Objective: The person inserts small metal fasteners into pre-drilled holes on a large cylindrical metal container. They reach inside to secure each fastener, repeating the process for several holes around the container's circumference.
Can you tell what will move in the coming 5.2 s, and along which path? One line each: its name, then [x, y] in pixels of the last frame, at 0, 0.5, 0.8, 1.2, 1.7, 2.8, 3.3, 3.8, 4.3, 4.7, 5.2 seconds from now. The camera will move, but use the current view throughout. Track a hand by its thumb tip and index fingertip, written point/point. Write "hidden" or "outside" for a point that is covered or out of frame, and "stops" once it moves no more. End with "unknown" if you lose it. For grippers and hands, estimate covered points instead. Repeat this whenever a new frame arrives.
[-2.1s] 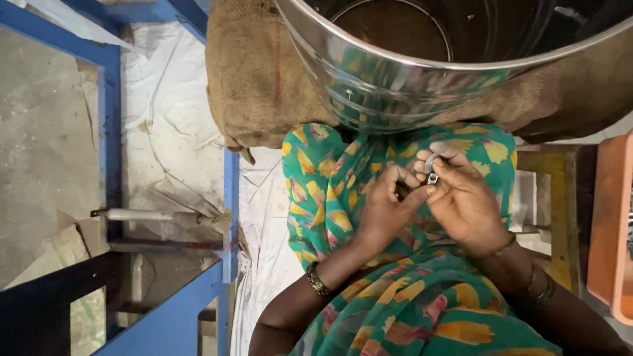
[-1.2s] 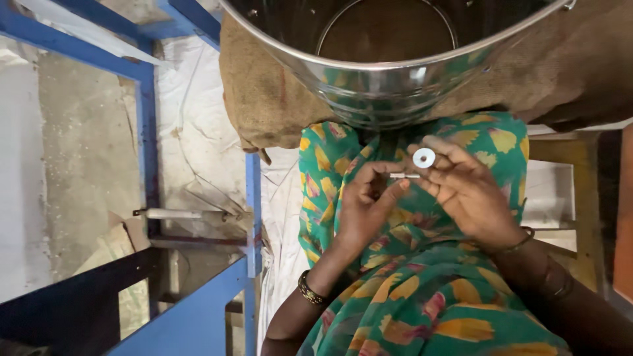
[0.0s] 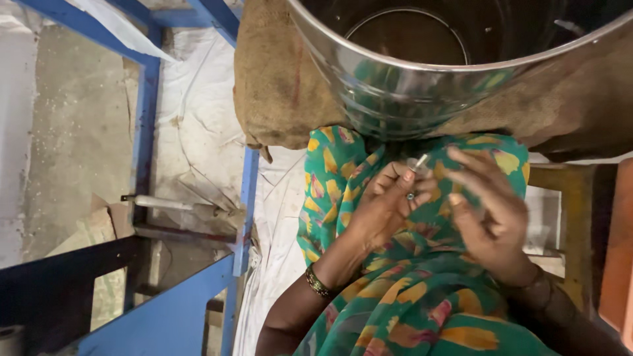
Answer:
large steel drum: [425, 51] [425, 51] [425, 51] outside outside [395, 4] outside outside stops
square-headed metal bolt: [418, 164] [427, 158] [418, 152] [397, 146] [357, 138] [383, 115] [389, 115] [394, 115] [392, 120] [391, 117] [388, 118]
round metal washer: [415, 169] [424, 162] [413, 157] [394, 149] [356, 140] [384, 109] [389, 109] [394, 109] hidden hidden hidden
small metal nut: [410, 196] [445, 179] [468, 167] hidden hidden hidden hidden hidden hidden hidden hidden
left hand: [406, 172]/[414, 176] [415, 169]/[423, 175] [405, 167]/[410, 169] [389, 159]/[391, 158] [352, 150]/[354, 148] [383, 125]/[380, 126] [390, 123]/[411, 127] [392, 125]/[411, 136] [395, 123]/[409, 142] stops
right hand: [455, 195]/[451, 172] [427, 200]/[424, 185] [477, 178]/[473, 158] outside outside outside [511, 1]/outside [403, 24]/[386, 31] [404, 67]/[370, 88] [397, 91]/[386, 108] [399, 65]/[367, 96]

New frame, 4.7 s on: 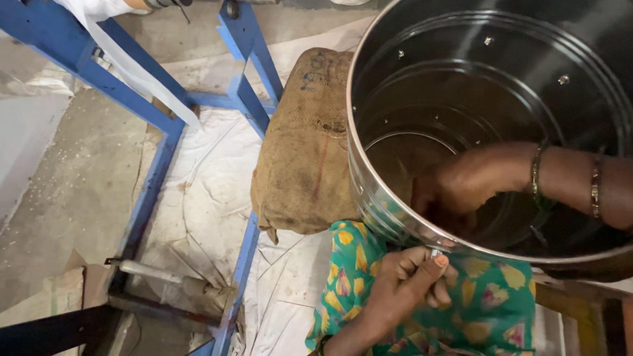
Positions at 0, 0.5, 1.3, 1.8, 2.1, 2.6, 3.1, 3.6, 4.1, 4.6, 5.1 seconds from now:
square-headed metal bolt: [436, 253] [433, 253] [438, 255] [436, 256] [437, 256] [437, 257] [432, 257] [428, 265] [431, 263] [435, 261] [438, 259]
left hand: [439, 258]/[448, 277] [441, 258]/[449, 275] [446, 262]/[453, 279] [445, 262]/[453, 276] [445, 261]/[454, 277] [445, 262]/[452, 286] [441, 262]/[442, 286] [439, 269]/[441, 292] [435, 285]/[438, 287] [436, 283]/[432, 271] [445, 276]/[449, 292]
right hand: [444, 232]/[430, 242] [449, 213]/[413, 227] [450, 234]/[442, 237] [448, 242]/[432, 239] [451, 241]/[444, 235] [449, 214]/[420, 228] [444, 225]/[422, 241] [436, 245]/[428, 250] [442, 239]/[415, 236] [442, 245]/[432, 244] [450, 248]/[446, 250]

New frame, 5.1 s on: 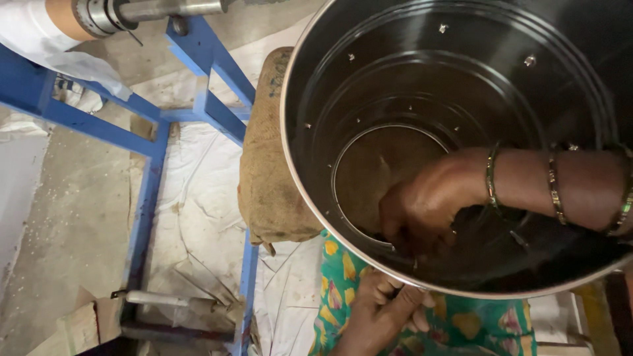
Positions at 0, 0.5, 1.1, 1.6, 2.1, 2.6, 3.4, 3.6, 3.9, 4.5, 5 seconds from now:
right hand: [421, 259]/[419, 259] [415, 259]/[420, 258] [414, 257]/[409, 254] [415, 255]/[412, 256] [398, 255]/[418, 250] [410, 257]/[415, 256] [408, 258]/[425, 255] [405, 259]/[425, 253] [413, 259]/[414, 251] [415, 261]/[426, 253] [411, 257]/[417, 255]

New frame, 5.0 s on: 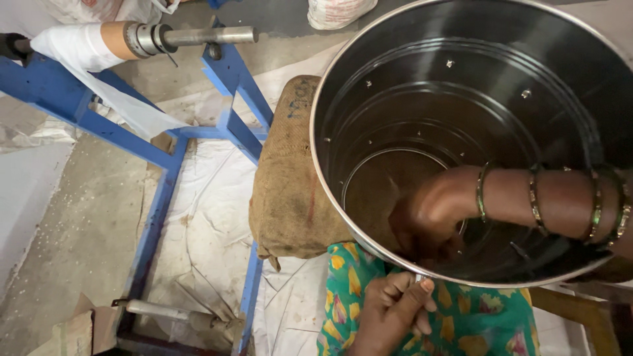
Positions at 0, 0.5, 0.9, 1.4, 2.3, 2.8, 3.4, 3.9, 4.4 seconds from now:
right hand: [421, 263]/[426, 264] [416, 244]/[408, 245] [417, 247]/[416, 250] [417, 253]/[414, 258] [414, 263]/[423, 258] [417, 258]/[423, 256] [420, 239]/[411, 252] [424, 240]/[422, 250] [427, 245]/[424, 250]

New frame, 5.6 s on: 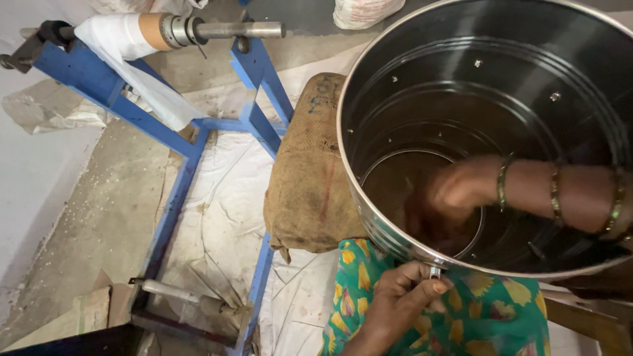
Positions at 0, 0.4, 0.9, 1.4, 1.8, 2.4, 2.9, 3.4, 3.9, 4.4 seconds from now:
left hand: [442, 283]/[445, 287] [441, 285]/[446, 285] [444, 285]/[446, 282] [446, 286]/[449, 286] [445, 285]/[445, 288] [445, 282]/[432, 296] [444, 283]/[428, 297] [445, 284]/[432, 296] [444, 284]/[428, 297] [439, 277]/[432, 281]
right hand: [439, 237]/[426, 238] [440, 237]/[427, 242] [439, 247]/[428, 254] [436, 253]/[426, 251] [437, 256]/[430, 257] [450, 253]/[438, 254] [436, 248]/[435, 250] [439, 261]/[448, 261] [435, 256]/[426, 258] [429, 169]/[427, 162]

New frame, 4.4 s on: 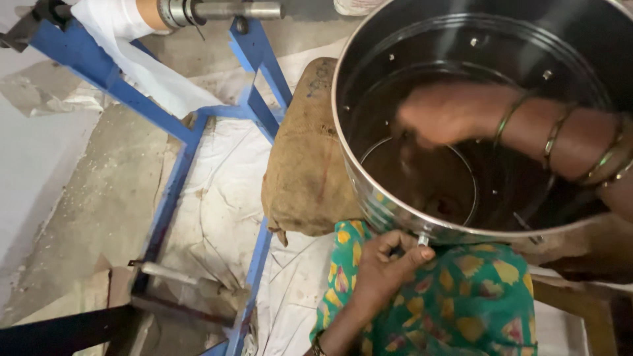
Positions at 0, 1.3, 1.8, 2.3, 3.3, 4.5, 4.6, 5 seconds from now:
large steel drum: [470, 119] [487, 138] [509, 138] [452, 114] [502, 148] [505, 146] [506, 147] [501, 147]
square-headed metal bolt: [423, 239] [593, 201] stops
left hand: [426, 252]/[420, 256] [463, 221]/[450, 208] [516, 221]/[504, 189] [495, 229]/[484, 205] [459, 232]/[426, 190] [470, 230]/[427, 182] [468, 232]/[426, 184] [464, 230]/[425, 181]
right hand: [420, 147]/[418, 141] [581, 180]/[623, 179] unknown

